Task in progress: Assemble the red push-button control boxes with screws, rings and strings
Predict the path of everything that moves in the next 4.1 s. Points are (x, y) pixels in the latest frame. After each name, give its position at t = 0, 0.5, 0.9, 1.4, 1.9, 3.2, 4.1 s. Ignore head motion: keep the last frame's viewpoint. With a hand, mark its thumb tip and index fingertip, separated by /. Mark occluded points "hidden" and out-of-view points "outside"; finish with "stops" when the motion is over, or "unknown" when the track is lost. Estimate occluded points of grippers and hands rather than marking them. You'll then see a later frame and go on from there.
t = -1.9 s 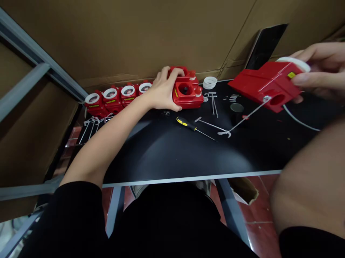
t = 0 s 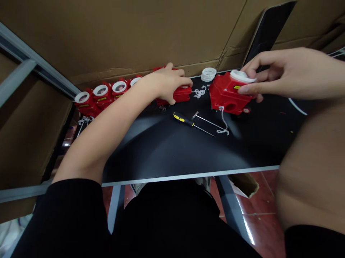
red box covers with round holes: (179, 87) (175, 86) (164, 84) stops
red control box with white ring: (231, 92) (227, 90) (191, 83) (148, 129) (134, 129) (122, 123) (122, 123)
white string: (224, 124) (223, 124) (183, 120) (169, 133) (159, 142) (157, 143) (154, 141)
metal T-shaped key: (208, 121) (208, 121) (208, 121) (208, 121) (208, 121) (170, 143) (161, 138)
left hand: (170, 104)/(188, 89) (173, 108)/(189, 89) (174, 110)/(175, 77) (153, 145)/(148, 101) (142, 140)/(141, 109) (157, 147)/(161, 140) (150, 140)/(152, 139)
right hand: (225, 94)/(241, 86) (227, 93)/(243, 81) (196, 91)/(223, 73) (150, 142)/(160, 129) (174, 123)/(173, 123) (168, 143)/(168, 143) (157, 139)/(155, 140)

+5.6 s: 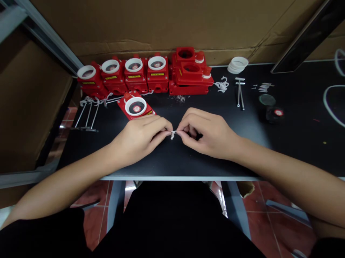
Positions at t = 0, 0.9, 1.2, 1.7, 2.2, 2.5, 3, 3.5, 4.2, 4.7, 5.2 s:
metal T-shaped key: hidden hidden hidden hidden (181, 137) (182, 135) (181, 136) (189, 133) hidden hidden hidden
left hand: (167, 130)/(169, 134) (170, 133)/(172, 134) (171, 131)/(171, 134) (173, 134)/(172, 138) (172, 134)/(169, 140) (171, 135)/(166, 140) (171, 136)/(165, 144) (170, 133)/(167, 139) (170, 134)/(165, 143) (167, 133)/(163, 143) (172, 133)/(173, 136)

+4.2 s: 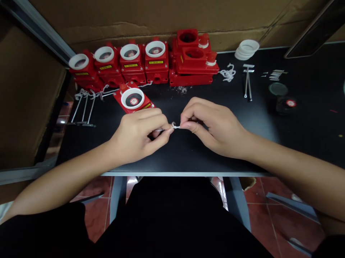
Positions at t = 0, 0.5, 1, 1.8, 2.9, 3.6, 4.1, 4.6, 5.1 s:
white string: (175, 126) (173, 127) (177, 130) (178, 137) (180, 136) (177, 139) (178, 136) stops
left hand: (170, 129)/(164, 138) (167, 127)/(163, 138) (172, 128)/(173, 130) (171, 130)/(169, 140) (171, 131)/(174, 132) (170, 136)/(170, 137) (171, 135)/(170, 136) (181, 138)/(167, 131) (175, 134)/(170, 136)
right hand: (179, 125)/(184, 130) (183, 130)/(185, 133) (178, 131)/(181, 130) (179, 133)/(181, 138) (183, 132)/(185, 138) (179, 131)/(179, 141) (179, 129)/(180, 138) (178, 132)/(180, 138) (178, 134)/(180, 139)

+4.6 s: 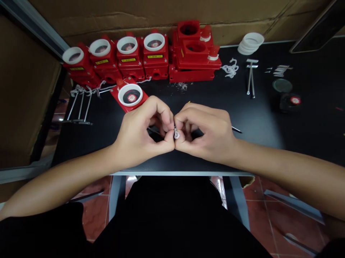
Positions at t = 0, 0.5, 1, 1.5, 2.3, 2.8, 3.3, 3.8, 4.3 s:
left hand: (180, 137)/(166, 129) (174, 133)/(169, 134) (175, 131)/(174, 137) (182, 141)/(182, 143) (178, 135)/(175, 135) (170, 134)/(173, 137) (172, 134)/(172, 140) (181, 141)/(172, 138) (175, 133)/(172, 136)
right hand: (178, 130)/(179, 137) (177, 132)/(180, 137) (174, 134)/(176, 137) (175, 140)/(178, 140) (179, 137)/(183, 140) (177, 137)/(182, 139) (175, 138)/(180, 141) stops

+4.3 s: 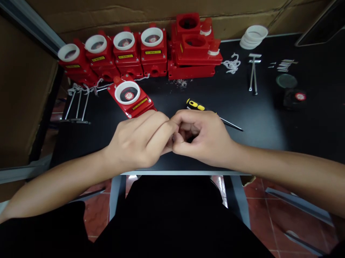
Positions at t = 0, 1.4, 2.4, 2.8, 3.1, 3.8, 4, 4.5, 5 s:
white string: hidden (174, 140) (172, 141) (171, 142) (172, 145) (175, 134) (170, 133) (173, 134) (173, 135)
left hand: (174, 132)/(171, 135) (172, 134)/(170, 140) (176, 134)/(173, 143) (186, 141)/(175, 146) (191, 150)/(172, 149) (169, 132)/(174, 136) (171, 134)/(172, 134) (170, 131)/(166, 141) (174, 136)/(174, 139)

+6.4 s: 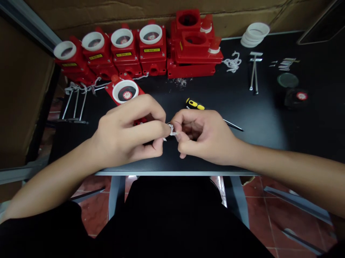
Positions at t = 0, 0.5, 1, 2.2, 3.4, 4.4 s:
white string: (171, 131) (168, 132) (168, 128) (168, 124) (169, 124) (174, 129)
left hand: (164, 135)/(163, 140) (162, 125)/(161, 134) (167, 129)/(163, 129) (170, 131)/(166, 130) (171, 134)/(166, 133) (174, 136)/(170, 137)
right hand: (176, 146)/(180, 139) (173, 139)/(180, 129) (162, 140)/(176, 132) (164, 138)/(178, 128) (170, 133)/(176, 131) (176, 134)/(181, 135)

